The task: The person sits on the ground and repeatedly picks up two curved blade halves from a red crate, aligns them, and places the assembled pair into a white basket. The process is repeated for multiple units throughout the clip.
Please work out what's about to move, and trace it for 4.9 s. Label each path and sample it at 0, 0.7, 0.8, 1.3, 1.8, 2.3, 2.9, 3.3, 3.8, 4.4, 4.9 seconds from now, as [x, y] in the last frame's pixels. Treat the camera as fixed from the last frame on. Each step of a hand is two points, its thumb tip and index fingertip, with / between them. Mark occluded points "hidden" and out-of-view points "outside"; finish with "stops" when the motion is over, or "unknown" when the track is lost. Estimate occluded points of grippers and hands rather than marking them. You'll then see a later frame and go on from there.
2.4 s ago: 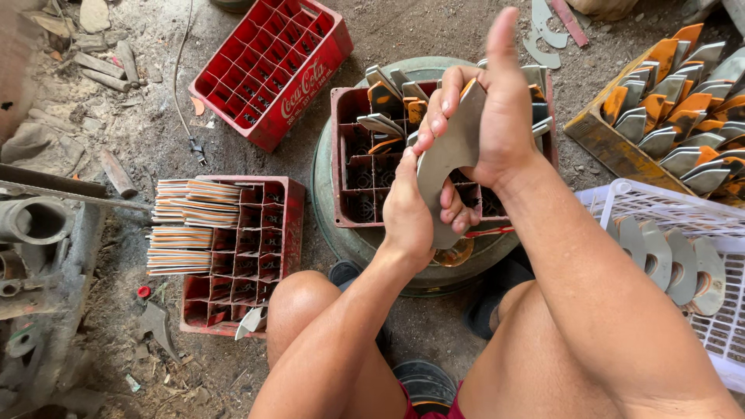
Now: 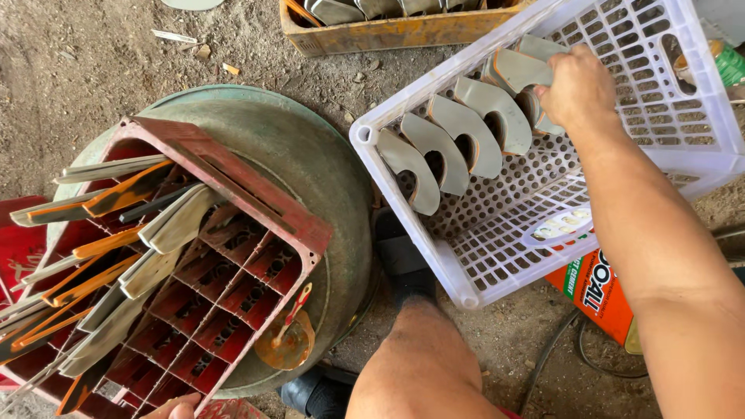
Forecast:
gray and orange curved blade stack: [526, 79] [530, 84] [530, 84] [525, 83] [516, 86] [499, 148] stops
right hand: [536, 93]/[553, 67] [536, 100]/[550, 68] [536, 100]/[549, 67] [529, 105]/[550, 71] [528, 89]/[547, 83] [427, 77]/[459, 46] outside [186, 257]/[195, 223] [155, 248]/[144, 226] [189, 203]/[182, 188] [151, 230]/[146, 224]

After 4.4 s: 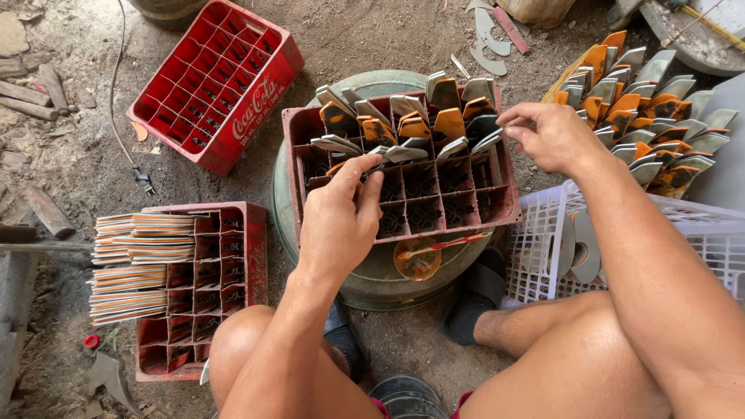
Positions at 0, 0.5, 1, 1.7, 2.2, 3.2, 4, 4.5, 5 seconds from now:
gray curved blade piece: [485, 139] [485, 139] [475, 131] [517, 60] [515, 93] [446, 169] [393, 166] [391, 169] [390, 175]
black curved blade piece: [481, 126] [481, 126] [481, 126] [481, 126] [490, 112] [388, 216] [369, 170] [379, 164] [380, 172]
left hand: [377, 178]/[376, 157] [401, 187]/[403, 175] [426, 184]/[427, 174] [415, 178]/[409, 166] [411, 186]/[403, 185] [403, 240]/[404, 208] [380, 202]/[360, 168] [380, 188]/[371, 160] [383, 193]/[376, 166]
right hand: [510, 133]/[502, 126] [500, 126]/[497, 123] [489, 119]/[476, 114] [501, 82]/[513, 55] [496, 105]/[499, 90] [410, 154]/[430, 95] [390, 142]/[367, 105] [385, 144]/[368, 107] [382, 156]/[367, 114]

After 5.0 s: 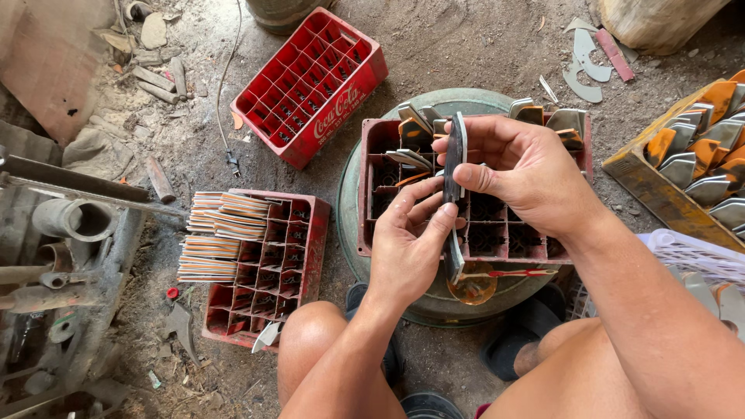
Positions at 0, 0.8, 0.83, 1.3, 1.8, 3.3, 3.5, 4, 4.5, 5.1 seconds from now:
gray curved blade piece: [460, 192] [465, 208] [465, 208] [470, 211] [475, 190] [505, 219] [499, 221] [499, 218] [545, 195] [591, 155]
black curved blade piece: [452, 189] [462, 208] [462, 208] [466, 211] [468, 190] [502, 218] [496, 220] [496, 218] [534, 199] [583, 156]
left hand: [452, 209]/[448, 181] [458, 208]/[459, 196] [458, 208]/[458, 196] [464, 210]/[464, 194] [472, 213]/[470, 206] [483, 210]/[501, 256] [478, 209]/[494, 259] [480, 208]/[490, 258] [501, 195]/[523, 238] [507, 185]/[510, 205]
right hand: [459, 175]/[449, 131] [461, 204]/[454, 117] [461, 203]/[455, 117] [466, 201]/[461, 113] [477, 151]/[458, 135] [569, 80]/[519, 151] [542, 82]/[511, 155] [536, 81]/[507, 155] [589, 83]/[525, 127] [585, 176]/[581, 157]

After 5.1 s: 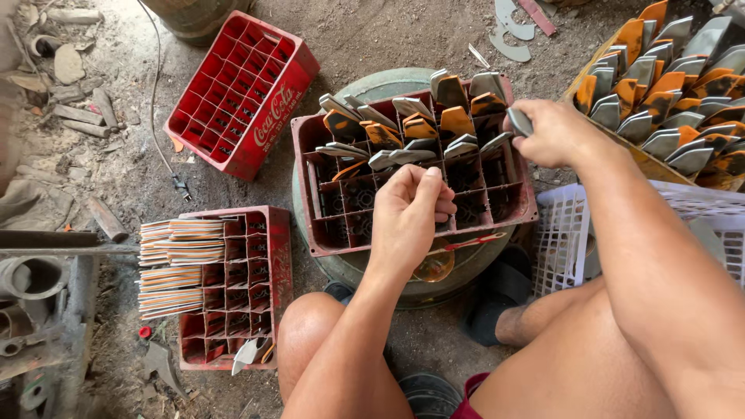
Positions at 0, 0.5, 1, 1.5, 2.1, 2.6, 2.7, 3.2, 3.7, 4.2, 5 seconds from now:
gray curved blade piece: [520, 122] [490, 112] [488, 176] [476, 188] [414, 182] [410, 186] [411, 185] [407, 194] [414, 186] [417, 187] [432, 210]
black curved blade piece: [512, 125] [481, 117] [476, 176] [461, 182] [409, 183] [407, 186] [407, 186] [403, 194] [411, 186] [413, 188] [428, 210]
gray curved blade piece: [496, 143] [491, 149] [412, 238] [384, 195] [376, 192] [379, 197] [380, 197] [379, 205] [387, 197] [396, 196] [414, 219]
left hand: [432, 170]/[441, 189] [373, 192]/[381, 199] [434, 251]/[430, 233] [403, 198]/[397, 185] [404, 197]/[397, 178] [403, 194]/[400, 179] [401, 195]/[400, 182] [399, 195]/[401, 186] [410, 203]/[418, 193] [412, 204]/[419, 197] [412, 196]/[437, 235]
right hand: [518, 144]/[511, 126] [501, 135]/[495, 112] [448, 186]/[436, 160] [447, 102]/[433, 124] [411, 121]/[395, 122] [404, 126]/[392, 125] [402, 128]/[392, 127] [395, 199]/[384, 96] [401, 179]/[388, 93] [400, 131]/[387, 135] [440, 84]/[406, 144]

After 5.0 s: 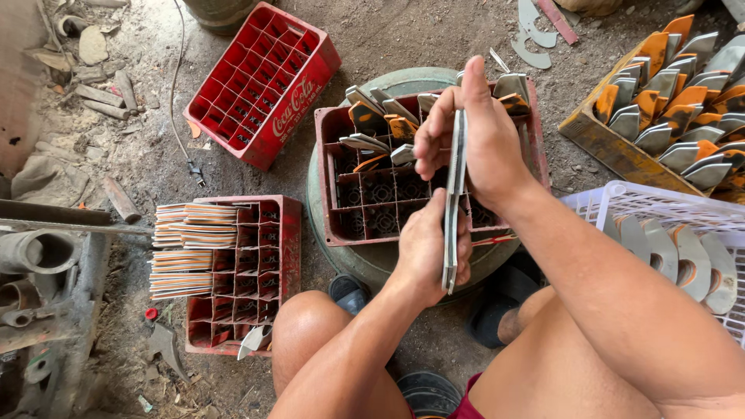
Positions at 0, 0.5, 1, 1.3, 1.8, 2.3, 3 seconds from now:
gray curved blade piece: [458, 198] [457, 209] [441, 177] [436, 176] [441, 170] [457, 213] [374, 178]
black curved blade piece: [454, 198] [454, 209] [444, 188] [438, 179] [441, 178] [455, 213] [373, 180]
gray curved blade piece: [451, 198] [451, 209] [437, 179] [433, 176] [438, 173] [451, 213] [372, 182]
left hand: [436, 185]/[459, 225] [446, 194]/[465, 238] [407, 174]/[450, 196] [393, 174]/[448, 200] [394, 165]/[448, 195] [459, 184]/[465, 240] [403, 194]/[409, 195]
right hand: [480, 70]/[437, 130] [445, 73]/[446, 145] [471, 56]/[433, 134] [460, 67]/[433, 134] [498, 34]/[436, 123] [443, 69]/[452, 151] [412, 207]/[411, 163]

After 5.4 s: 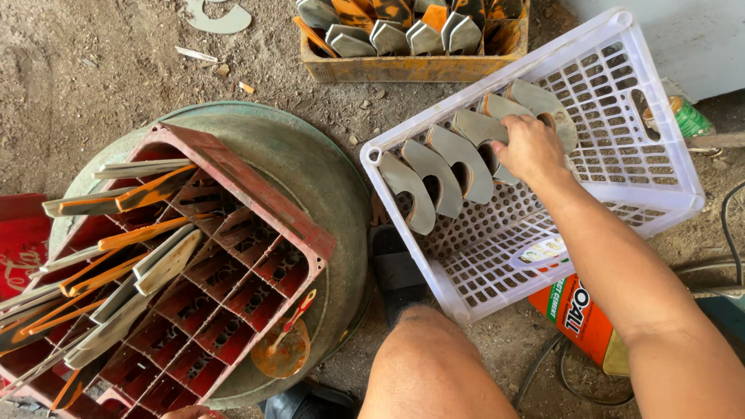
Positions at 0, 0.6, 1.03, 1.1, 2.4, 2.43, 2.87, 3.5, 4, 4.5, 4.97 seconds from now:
left hand: [207, 400]/[205, 402] [213, 404]/[208, 405] [209, 404]/[206, 410] [210, 405]/[205, 411] [207, 414]/[200, 415] [208, 413]/[201, 415] [211, 413]/[201, 414] [211, 417]/[201, 416] [212, 418]/[203, 415] stops
right hand: [495, 146]/[506, 125] [496, 151]/[507, 128] [492, 156]/[504, 128] [492, 159]/[507, 129] [497, 159]/[508, 131] [497, 159]/[508, 130] [494, 162]/[510, 130] [484, 161]/[504, 125] [466, 178]/[489, 169] [485, 161]/[509, 151] [500, 162]/[518, 135]

